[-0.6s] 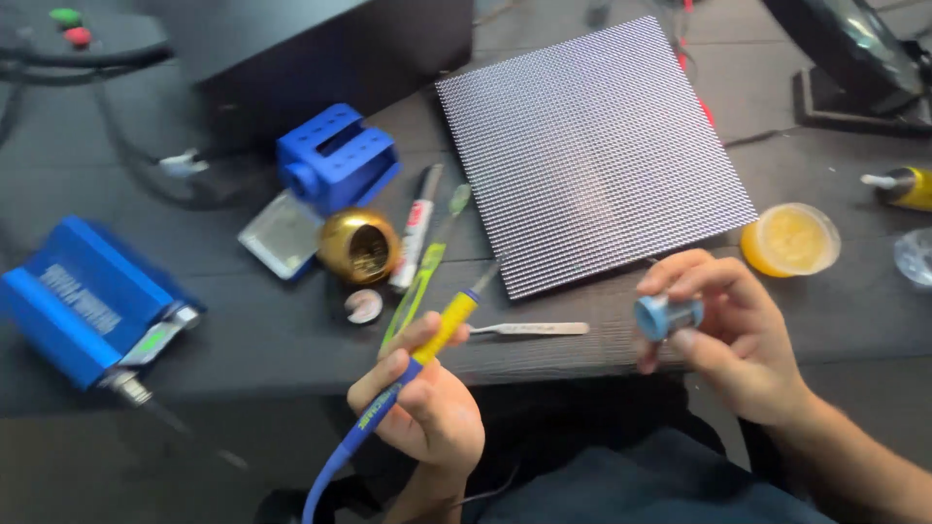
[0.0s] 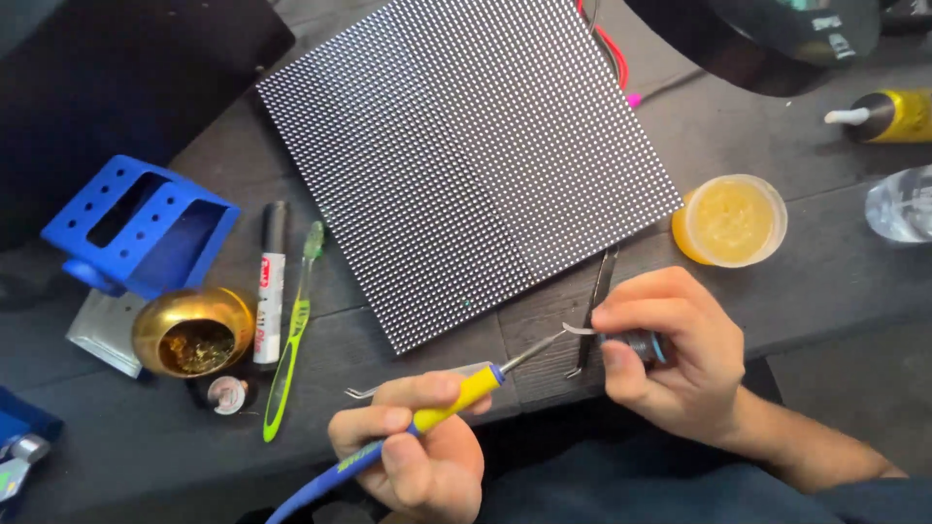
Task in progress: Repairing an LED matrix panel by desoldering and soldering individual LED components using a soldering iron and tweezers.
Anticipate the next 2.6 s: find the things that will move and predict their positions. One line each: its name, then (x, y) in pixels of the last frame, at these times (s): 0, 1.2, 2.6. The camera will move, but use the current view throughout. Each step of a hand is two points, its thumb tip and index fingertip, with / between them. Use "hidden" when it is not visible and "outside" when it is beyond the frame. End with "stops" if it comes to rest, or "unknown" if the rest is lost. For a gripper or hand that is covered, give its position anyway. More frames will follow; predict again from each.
blue and yellow soldering iron: (418, 425) (429, 406) (414, 419)
small blue spool of solder wire: (641, 348) (654, 354) (677, 371)
left hand: (398, 435)/(394, 417) (400, 419)/(407, 399) (388, 430)/(391, 410)
right hand: (605, 341)/(605, 317) (601, 341)/(611, 327) (633, 364)/(646, 343)

